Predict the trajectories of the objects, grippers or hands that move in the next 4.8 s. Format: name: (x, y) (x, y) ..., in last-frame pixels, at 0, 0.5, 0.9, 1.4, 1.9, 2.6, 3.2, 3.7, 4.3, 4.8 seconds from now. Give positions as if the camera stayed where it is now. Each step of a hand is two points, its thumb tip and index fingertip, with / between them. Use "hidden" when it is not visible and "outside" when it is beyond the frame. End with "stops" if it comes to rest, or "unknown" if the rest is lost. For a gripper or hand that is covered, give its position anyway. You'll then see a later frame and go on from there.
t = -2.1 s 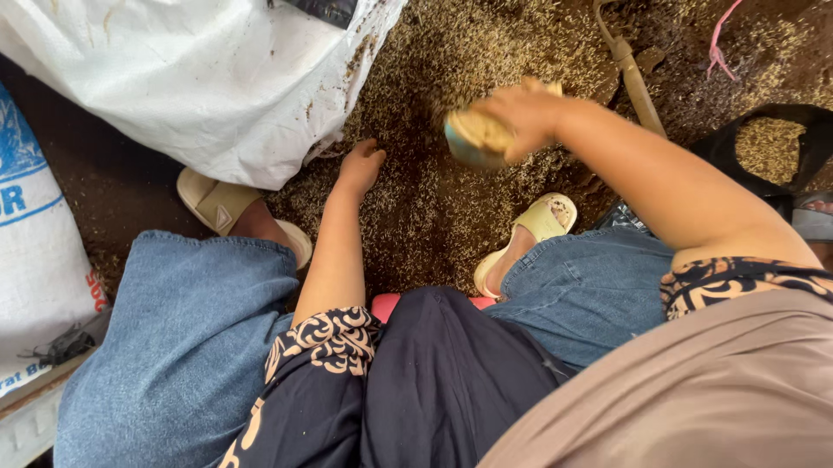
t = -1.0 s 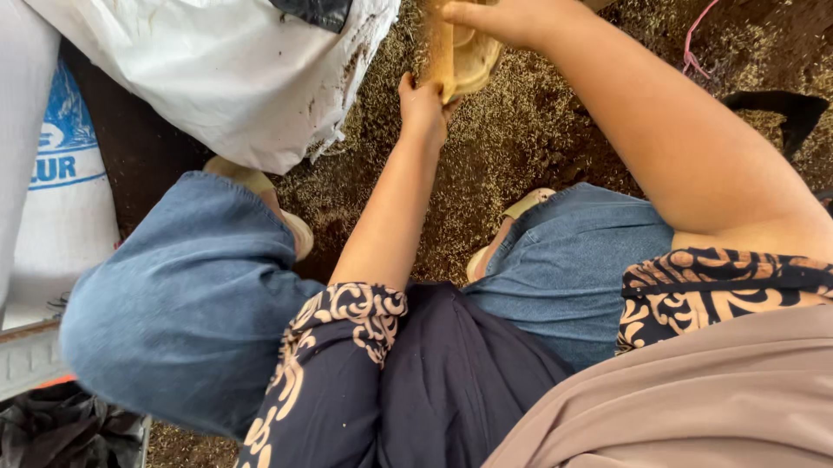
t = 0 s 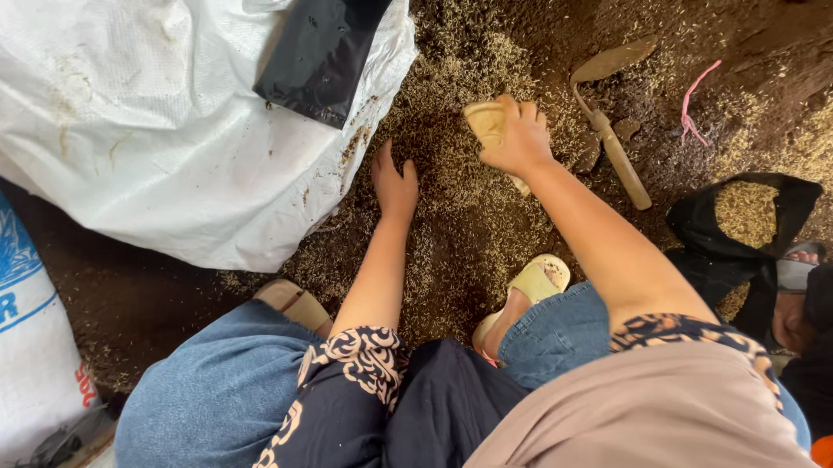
yellowish cut plastic scoop: (495, 134) (463, 100) (447, 165) (403, 146) (446, 172) (442, 119) (468, 110) (437, 137) (458, 136) (430, 157)
left hand: (410, 161)/(386, 139) (422, 175)/(385, 142) (428, 193)/(411, 164) (395, 183)/(368, 160) (420, 212)/(415, 181) (421, 178)/(382, 170) (412, 182)/(378, 174) (431, 171)/(391, 157) (414, 188)/(398, 180) (425, 191)/(400, 163)
right hand: (493, 157)/(506, 98) (474, 130)/(476, 73) (468, 196)/(454, 144) (431, 155)/(399, 129) (480, 195)/(441, 159) (469, 139)/(447, 88) (491, 123)/(469, 74) (464, 148)/(438, 109) (480, 151)/(457, 105) (460, 173)/(430, 130)

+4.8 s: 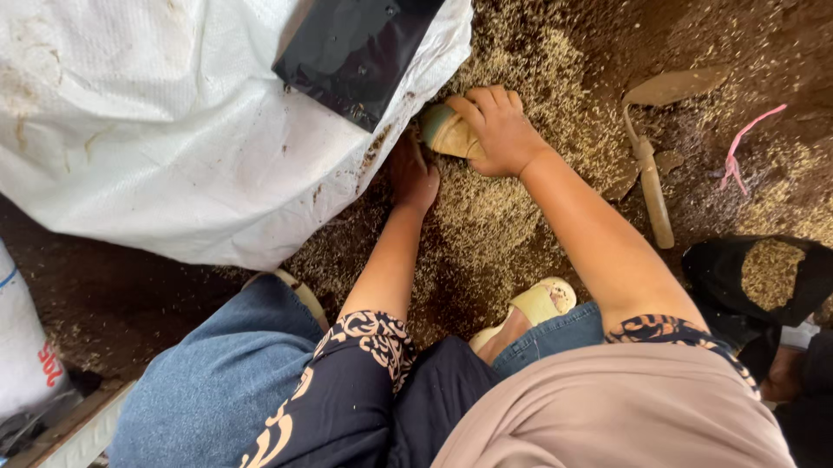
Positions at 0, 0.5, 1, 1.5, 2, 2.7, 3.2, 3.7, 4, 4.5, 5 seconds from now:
yellowish cut plastic scoop: (450, 131) (438, 129) (431, 132) (428, 141) (552, 104) (469, 161) (572, 140) (555, 145) (560, 206) (547, 159) (485, 160)
left hand: (432, 164)/(408, 128) (390, 160)/(366, 144) (406, 168)/(383, 137) (415, 171)/(374, 160) (449, 152)/(428, 131) (444, 170)/(445, 165) (443, 163)/(410, 140) (473, 200)/(462, 156) (450, 282)/(489, 260) (447, 200)/(452, 170) (433, 191)/(418, 151)
right hand: (481, 154)/(456, 100) (455, 135)/(442, 113) (456, 135)/(423, 101) (461, 155)/(425, 111) (561, 136)/(566, 66) (486, 179)/(465, 120) (558, 155)/(610, 104) (555, 148)/(604, 92) (553, 192)/(613, 167) (537, 158)/(594, 99) (493, 164)/(510, 113)

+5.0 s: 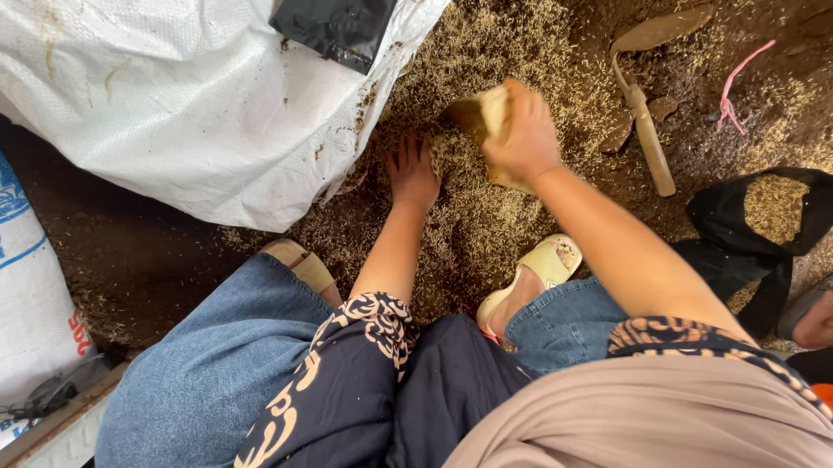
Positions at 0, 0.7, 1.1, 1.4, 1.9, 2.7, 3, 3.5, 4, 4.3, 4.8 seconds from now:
yellowish cut plastic scoop: (487, 124) (509, 103) (488, 109) (556, 70) (568, 133) stops
flat stack of black polybags: (333, 26) (333, 26) (333, 26) (333, 26) (333, 26) (348, 120) (355, 187) (395, 175) (400, 167) (392, 167) (383, 155)
left hand: (440, 169)/(424, 130) (455, 147)/(425, 122) (449, 183)/(439, 153) (440, 189)/(429, 164) (396, 108)/(392, 97) (326, 112)/(328, 121) (327, 134)/(335, 116) (374, 119)/(377, 102) (390, 115)/(391, 93) (386, 117)/(389, 98) (375, 112)/(380, 94)
right hand: (496, 130)/(508, 76) (513, 123)/(541, 56) (500, 139)/(510, 82) (559, 77)/(604, 42) (423, 10)/(430, 28) (357, 128)/(355, 113) (365, 139)/(354, 119) (398, 167)/(400, 120) (409, 157)/(408, 122) (406, 149)/(407, 129) (405, 132)/(404, 121)

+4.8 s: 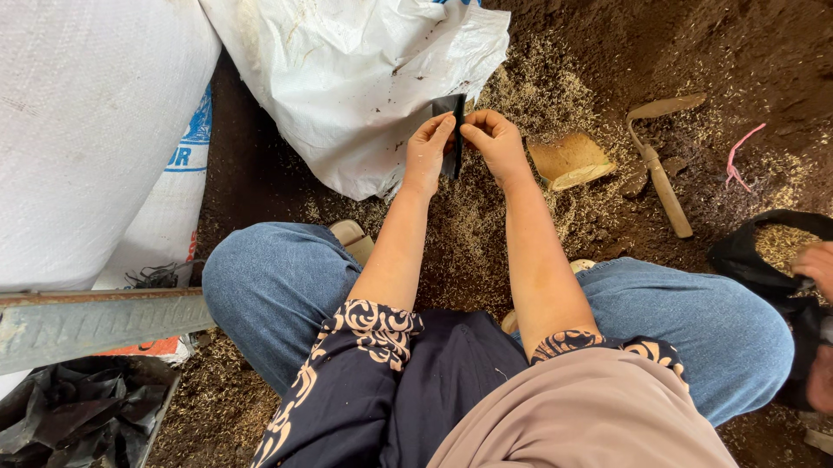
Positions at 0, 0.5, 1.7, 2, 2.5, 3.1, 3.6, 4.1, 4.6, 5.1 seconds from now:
flat stack of black polybags: (450, 134) (460, 136) (407, 35) (412, 58) stops
single black polybag: hidden hidden (556, 148) (530, 140) (512, 153) (466, 161) (476, 161) (483, 148) (496, 153) (482, 161)
left hand: (449, 121)/(454, 115) (439, 129)/(439, 129) (384, 57)/(336, 46) (449, 97)/(440, 84) (459, 139)/(461, 142) (466, 133)/(467, 137) (464, 136)/(463, 146) (488, 160)/(474, 146) (432, 160)/(432, 150) (465, 162)/(455, 163)
right hand: (465, 128)/(465, 125) (490, 120)/(491, 116) (604, 144)/(601, 143) (559, 105)/(551, 105) (582, 114)/(600, 109) (480, 142)/(477, 142) (502, 136)/(499, 141) (492, 147)/(499, 136) (554, 166)/(557, 150) (487, 158)/(509, 156)

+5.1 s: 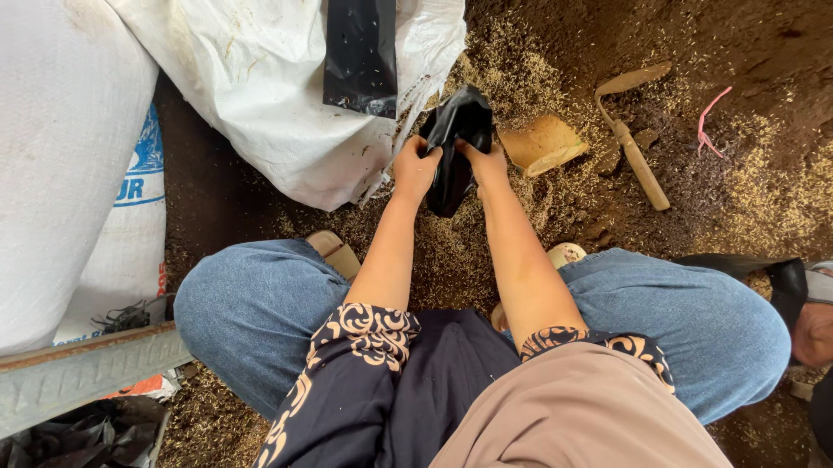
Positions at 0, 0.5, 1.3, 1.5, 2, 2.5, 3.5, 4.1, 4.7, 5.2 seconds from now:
yellowish cut plastic scoop: (543, 144) (543, 144) (543, 144) (543, 144) (543, 144) (543, 144) (534, 142) (551, 150) (557, 158) (546, 163)
single black polybag: (456, 148) (460, 163) (440, 167) (450, 168) (448, 172) (449, 169) (458, 133) (461, 143) stops
left hand: (438, 152)/(427, 154) (431, 159)/(406, 147) (399, 162)/(386, 155) (416, 169)/(403, 159) (409, 176)/(403, 167) (432, 177)/(406, 157) (426, 150)/(421, 146) (421, 197)/(393, 193) (473, 199)/(444, 204) (482, 199)/(455, 199)
right hand: (461, 144)/(484, 139) (502, 154)/(501, 146) (500, 168)/(505, 156) (470, 168)/(479, 158) (484, 185)/(498, 157) (474, 163)/(478, 160) (543, 132)/(548, 126) (566, 174)/(576, 174) (584, 193)/(594, 158) (564, 197)/(574, 169)

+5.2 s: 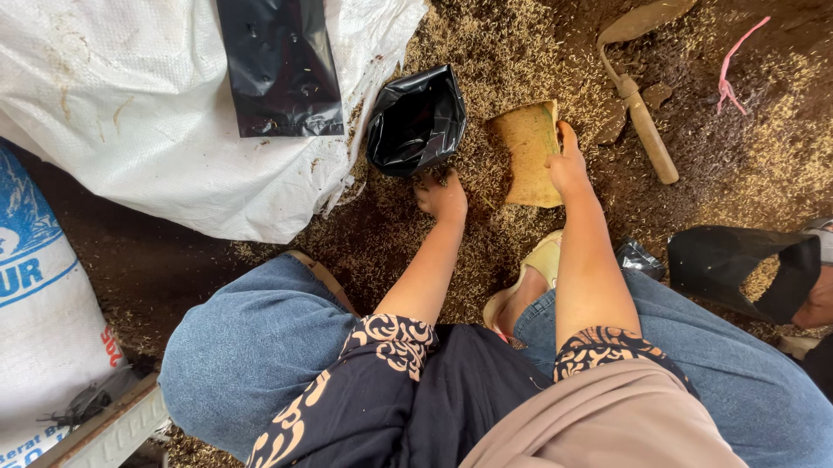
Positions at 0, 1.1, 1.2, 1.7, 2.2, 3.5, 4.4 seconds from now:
yellowish cut plastic scoop: (528, 155) (537, 160) (543, 156) (514, 131) (495, 122) (540, 200) (514, 173)
single black polybag: (416, 122) (416, 122) (409, 120) (406, 122) (434, 131) (406, 134) (406, 134)
left hand: (452, 171)/(421, 172) (416, 135)/(405, 120) (382, 134)/(352, 129) (396, 148)/(372, 142) (436, 191)/(430, 171) (442, 199)/(402, 202) (471, 166)/(473, 155)
right hand: (550, 166)/(560, 126) (552, 147)/(551, 154) (560, 141)/(562, 150) (527, 115)/(532, 122) (487, 110)/(518, 114) (562, 210)/(584, 175) (517, 185)/(534, 162)

